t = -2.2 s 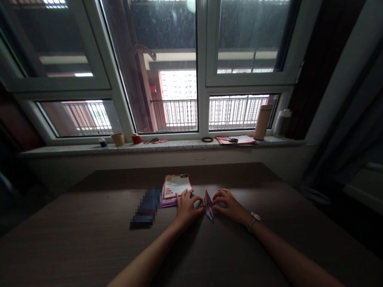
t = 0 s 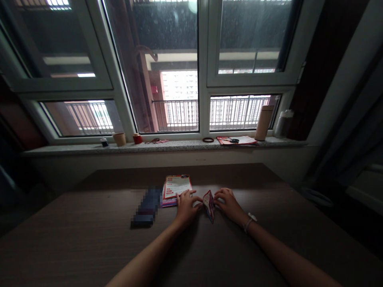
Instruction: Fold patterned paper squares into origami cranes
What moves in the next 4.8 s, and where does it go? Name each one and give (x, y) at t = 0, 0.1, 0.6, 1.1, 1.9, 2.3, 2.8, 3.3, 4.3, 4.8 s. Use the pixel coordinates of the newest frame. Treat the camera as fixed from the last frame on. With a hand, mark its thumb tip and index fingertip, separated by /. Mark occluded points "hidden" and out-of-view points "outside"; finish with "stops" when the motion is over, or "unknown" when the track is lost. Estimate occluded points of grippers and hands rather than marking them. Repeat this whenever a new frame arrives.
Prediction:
partly folded patterned paper crane: (209, 205) (209, 205) (210, 208) (209, 208) (209, 209) (211, 214) (212, 213) (213, 215) (210, 208) (209, 210)
left hand: (201, 205)/(203, 202) (201, 205)/(203, 202) (204, 206)/(203, 205) (204, 206)/(204, 205) (203, 204)/(203, 206) (205, 207)/(205, 208) (205, 209)/(205, 209) (206, 210)/(206, 210) (204, 204)/(205, 204) (202, 203)/(204, 206)

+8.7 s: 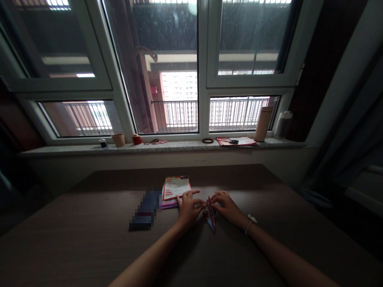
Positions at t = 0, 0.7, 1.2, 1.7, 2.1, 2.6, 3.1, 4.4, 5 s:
partly folded patterned paper crane: (211, 214) (210, 217) (213, 221) (215, 223) (215, 224) (212, 221) (213, 221) (211, 225) (210, 226)

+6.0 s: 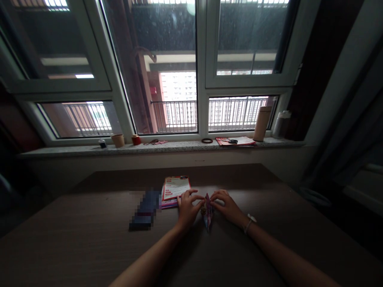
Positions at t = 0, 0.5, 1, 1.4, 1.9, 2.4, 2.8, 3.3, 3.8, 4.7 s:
partly folded patterned paper crane: (207, 212) (209, 214) (210, 214) (212, 216) (212, 217) (211, 215) (211, 217) (212, 219) stops
left hand: (203, 201)/(204, 200) (204, 203)/(205, 205) stops

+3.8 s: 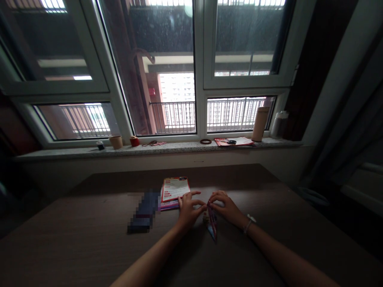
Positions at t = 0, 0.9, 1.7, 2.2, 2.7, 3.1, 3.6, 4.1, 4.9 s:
partly folded patterned paper crane: (211, 222) (211, 223) (213, 225) (213, 224) (213, 225) (211, 228) (211, 225) (213, 230) (211, 220)

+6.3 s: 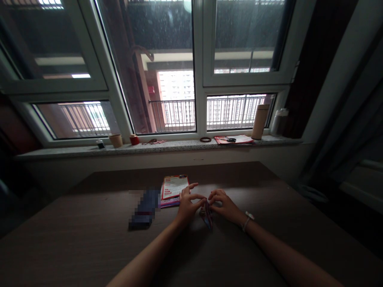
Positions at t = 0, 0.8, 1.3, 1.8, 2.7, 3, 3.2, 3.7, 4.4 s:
left hand: (205, 200)/(206, 199) (202, 196)/(204, 197) (203, 197)/(205, 197) (204, 197)/(207, 196) (201, 205)/(201, 205) (202, 207)/(202, 207) (200, 210)/(203, 207) (203, 208)/(204, 206) (205, 206)/(205, 203)

